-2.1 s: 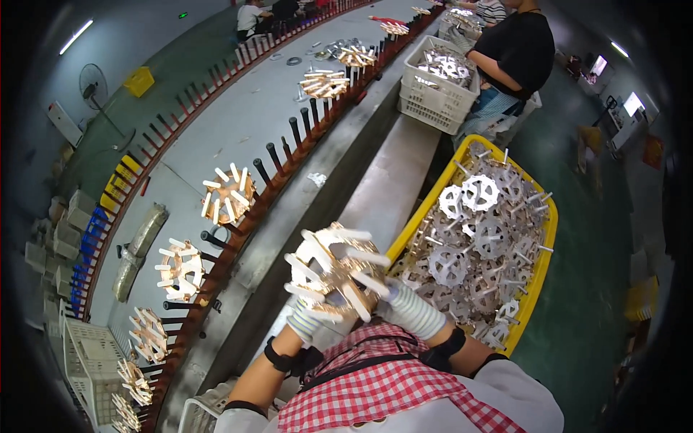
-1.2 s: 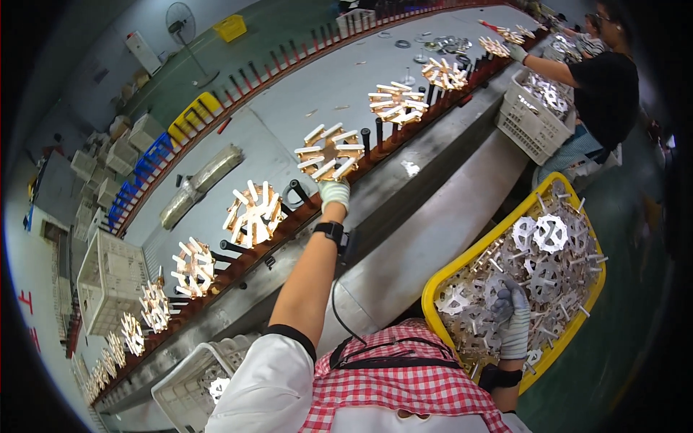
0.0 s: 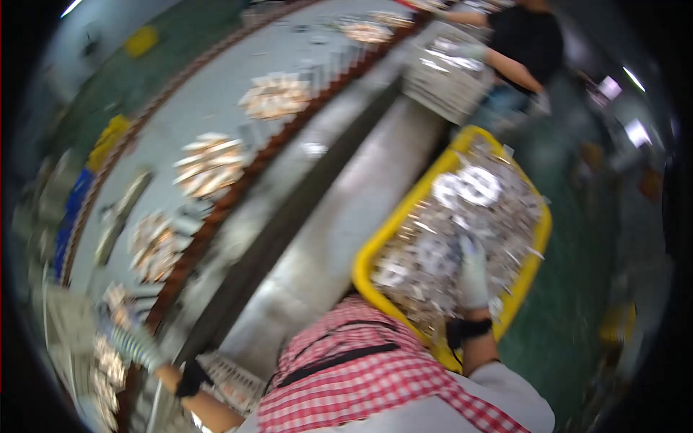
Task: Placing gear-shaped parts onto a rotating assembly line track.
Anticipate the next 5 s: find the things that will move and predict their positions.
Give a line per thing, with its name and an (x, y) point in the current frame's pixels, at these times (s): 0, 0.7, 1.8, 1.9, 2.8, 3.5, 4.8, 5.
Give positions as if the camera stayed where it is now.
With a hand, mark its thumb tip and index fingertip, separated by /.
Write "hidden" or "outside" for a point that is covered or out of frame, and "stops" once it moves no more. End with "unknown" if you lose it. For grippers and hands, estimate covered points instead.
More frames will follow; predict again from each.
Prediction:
gear-shaped metal part with prongs: (439, 255) (430, 244) (287, 231) (224, 196) (129, 243) (104, 292) (109, 390) (109, 390)
gear-shaped metal part with prongs: hidden hidden hidden hidden hidden (460, 211) (249, 298) (187, 268)
gear-shaped metal part with prongs: hidden hidden hidden hidden hidden (445, 165) (465, 173) (468, 174)
left hand: (125, 308)/(113, 303) (257, 299)/(256, 285) (304, 250)/(296, 220) (250, 202)/(250, 188) (148, 237)/(144, 228) (128, 276)/(119, 271) (226, 291)/(248, 275) (219, 266)/(209, 245)
right hand: (466, 238)/(457, 234) (443, 238)/(444, 235) (361, 267)/(345, 266) (373, 264)/(358, 264) (432, 259)/(420, 256) (471, 218)/(477, 215) (438, 166)/(439, 160) (464, 174)/(469, 168)

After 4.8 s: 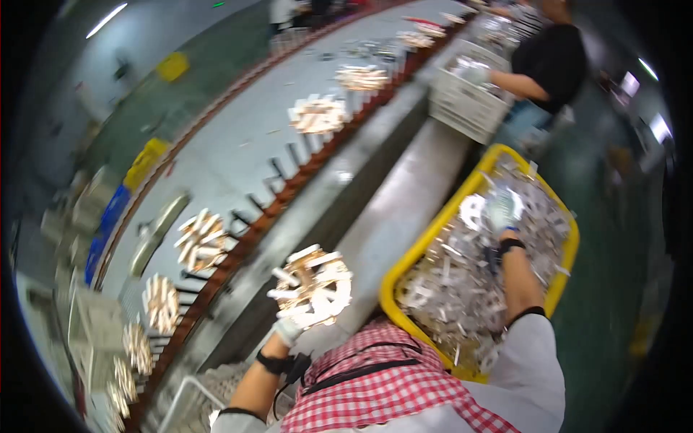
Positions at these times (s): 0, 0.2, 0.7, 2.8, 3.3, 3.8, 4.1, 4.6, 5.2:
gear-shaped metal part with prongs: (313, 286) (253, 258) (233, 223) (113, 383) stops
gear-shaped metal part with prongs: (504, 206) (507, 207) (526, 210) (353, 222) (266, 162) (225, 203) (226, 267) stops
gear-shaped metal part with prongs: hidden hidden hidden hidden hidden (517, 292) (513, 260) (439, 251) (372, 241)
left hand: (284, 285)/(305, 275) (278, 265)/(271, 246) (257, 234)/(252, 224) (341, 249)/(344, 231) (286, 206)/(274, 190) (234, 215)/(221, 213) (262, 244)/(251, 236) (381, 308)/(384, 279) (316, 273)/(314, 255)
right hand: (480, 198)/(481, 192) (503, 207)/(508, 202) (521, 209)/(522, 202) (400, 286)/(387, 282) (465, 288)/(455, 284) (520, 295)/(527, 293) (517, 273)/(517, 269) (389, 289)/(391, 260) (455, 334)/(457, 344)

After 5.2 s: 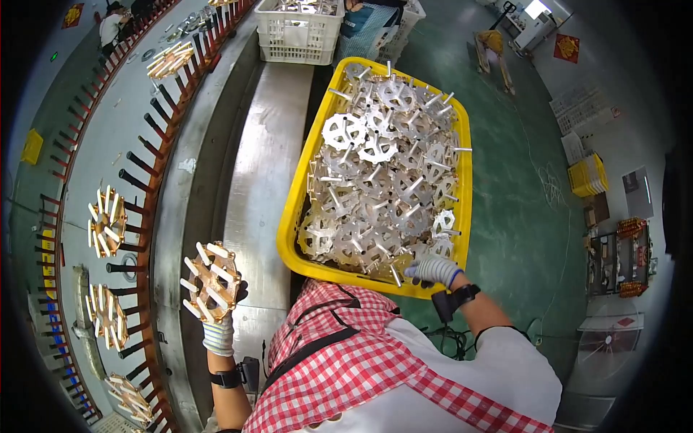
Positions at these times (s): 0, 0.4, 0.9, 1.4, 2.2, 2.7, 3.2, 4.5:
gear-shaped metal part with prongs: (211, 281) (189, 284) (89, 261) hidden hidden hidden hidden hidden
gear-shaped metal part with prongs: hidden hidden (408, 277) (296, 286) (223, 290) (189, 312) (175, 331) hidden
left hand: (231, 288)/(216, 274) (238, 270)/(223, 250) (162, 220)/(158, 216) (193, 254)/(175, 254) (239, 307)/(237, 284) (207, 321)/(208, 296) (227, 310)/(214, 299) (201, 304)/(179, 299)
right hand: (403, 271)/(411, 278) (423, 277)/(423, 282) (430, 243)/(415, 236) (358, 267)/(351, 252) (300, 251)/(291, 235) (340, 183)/(344, 178) (340, 173)/(357, 158) (339, 222)/(330, 224)

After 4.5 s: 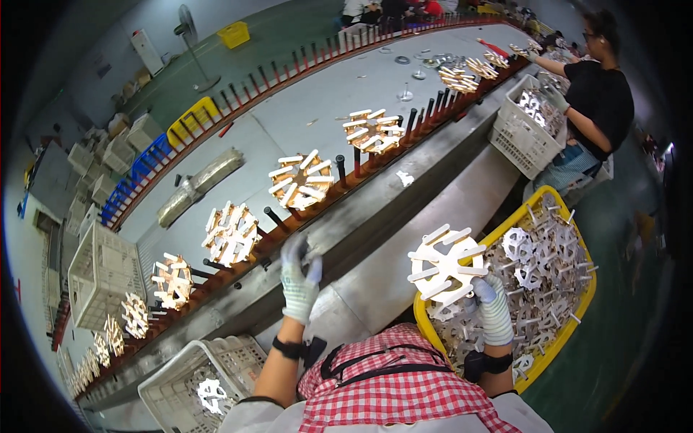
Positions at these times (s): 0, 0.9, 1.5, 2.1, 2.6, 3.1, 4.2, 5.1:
gear-shaped metal part with prongs: (447, 264) (418, 288) (402, 291) (391, 296) (353, 291) (250, 252) (148, 274) (113, 338)
gear-shaped metal part with prongs: (301, 179) (237, 228) (212, 265) (184, 288) (131, 327) stops
gear-shaped metal part with prongs: hidden hidden hidden hidden hidden hidden (481, 266) (465, 273)
left hand: (316, 256)/(303, 237) (266, 238)/(245, 227) (247, 265)/(229, 269) (208, 280)/(200, 281) (322, 307)/(311, 279) (282, 260)/(270, 252) (174, 273)/(166, 279) (311, 235)/(307, 220)
right hand: (474, 276)/(464, 274) (468, 271)/(459, 274) (465, 262)/(457, 263) (455, 260)/(448, 266) (409, 280)/(396, 283) (401, 280)/(393, 295) (480, 275)/(481, 275) (460, 289)/(460, 278)

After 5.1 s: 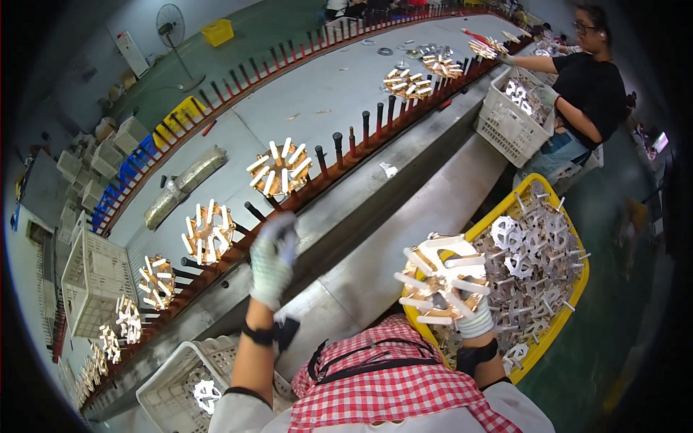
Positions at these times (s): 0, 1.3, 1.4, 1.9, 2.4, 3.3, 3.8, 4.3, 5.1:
gear-shaped metal part with prongs: (442, 279) (343, 281) (315, 228) (222, 209) (156, 239) (137, 314) stops
gear-shaped metal part with prongs: hidden hidden hidden hidden hidden (568, 221) (420, 270) (370, 271) (219, 218)
left hand: (295, 235)/(290, 219) (335, 294)/(344, 262) (303, 253)/(302, 230) (242, 217)/(238, 201) (154, 238)/(157, 221) (340, 274)/(342, 259) (394, 306)/(410, 293) (332, 265)/(356, 253) (244, 234)/(237, 225)
right hand: (449, 285)/(449, 273) (388, 290)/(368, 294) (394, 283)/(376, 288) (454, 280)/(440, 279) (502, 237)/(497, 239) (572, 241)/(574, 239) (387, 300)/(396, 266) (411, 270)/(409, 250) (434, 280)/(434, 264)

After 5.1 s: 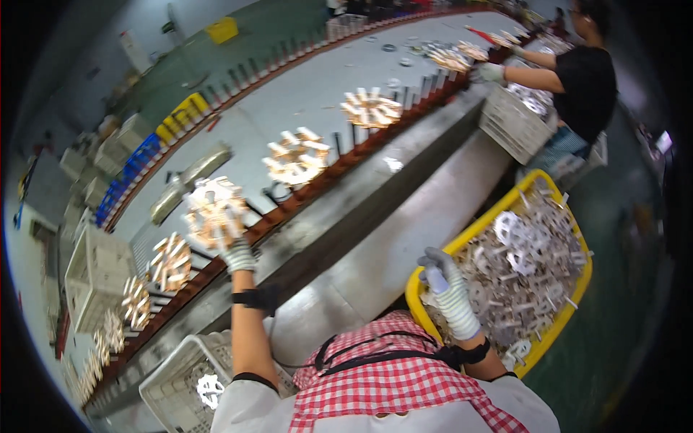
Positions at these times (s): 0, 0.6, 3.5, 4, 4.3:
gear-shaped metal part with prongs: (215, 213) (169, 232) (103, 345) hidden hidden
gear-shaped metal part with prongs: hidden (507, 244) (193, 239) (157, 257) (146, 269)
left hand: (240, 231)/(233, 221) (186, 239)/(184, 244) (222, 249)/(217, 240) (176, 269)/(171, 266) (194, 267)/(185, 267)
right hand: (430, 268)/(429, 252) (501, 246)/(507, 244) (428, 228)/(425, 211) (475, 260)/(475, 258) (439, 311)/(449, 313)

